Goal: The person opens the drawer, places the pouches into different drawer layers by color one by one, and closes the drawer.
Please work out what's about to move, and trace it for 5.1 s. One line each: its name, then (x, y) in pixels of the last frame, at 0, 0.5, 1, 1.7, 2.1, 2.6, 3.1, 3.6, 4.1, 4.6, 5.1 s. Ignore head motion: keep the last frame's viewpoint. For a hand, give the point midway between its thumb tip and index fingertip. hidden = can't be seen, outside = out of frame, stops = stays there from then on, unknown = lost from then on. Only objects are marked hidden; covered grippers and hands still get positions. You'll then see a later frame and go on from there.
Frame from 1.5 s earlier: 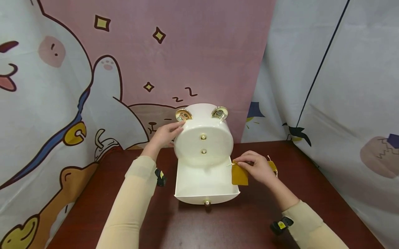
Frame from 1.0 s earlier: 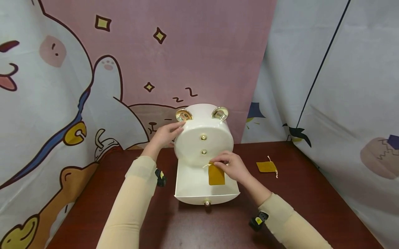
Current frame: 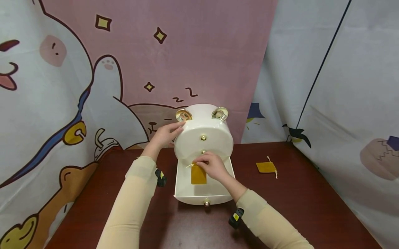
yellow drawstring pouch: (199, 174) (198, 185) stops
right hand: (199, 163) (199, 162) (207, 166) (231, 167) (244, 167) (255, 169) (266, 169) (277, 166) stops

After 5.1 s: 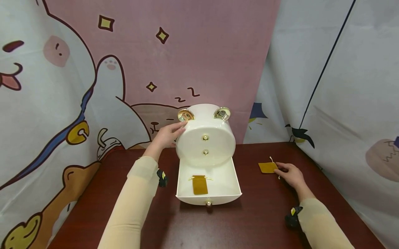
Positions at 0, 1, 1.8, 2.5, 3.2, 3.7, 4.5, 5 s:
yellow drawstring pouch: (268, 167) (268, 173) (258, 170) (240, 169) (222, 177) (214, 184) stops
right hand: (281, 168) (280, 171) (271, 165) (251, 163) (230, 169) (225, 168) (226, 187) (221, 205)

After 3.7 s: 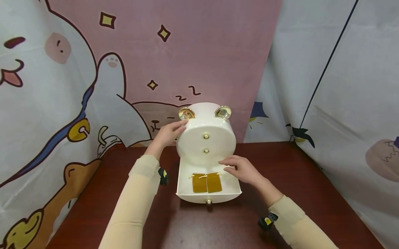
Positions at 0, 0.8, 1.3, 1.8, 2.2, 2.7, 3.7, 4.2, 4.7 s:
white drawer with gold knob: (208, 184) (208, 184) (208, 184) (208, 184) (208, 184) (209, 181) (207, 166) (207, 164) (206, 163)
right hand: (226, 167) (227, 186) (221, 204) (216, 206) (213, 205) (213, 199) (212, 174) (211, 168) (211, 167)

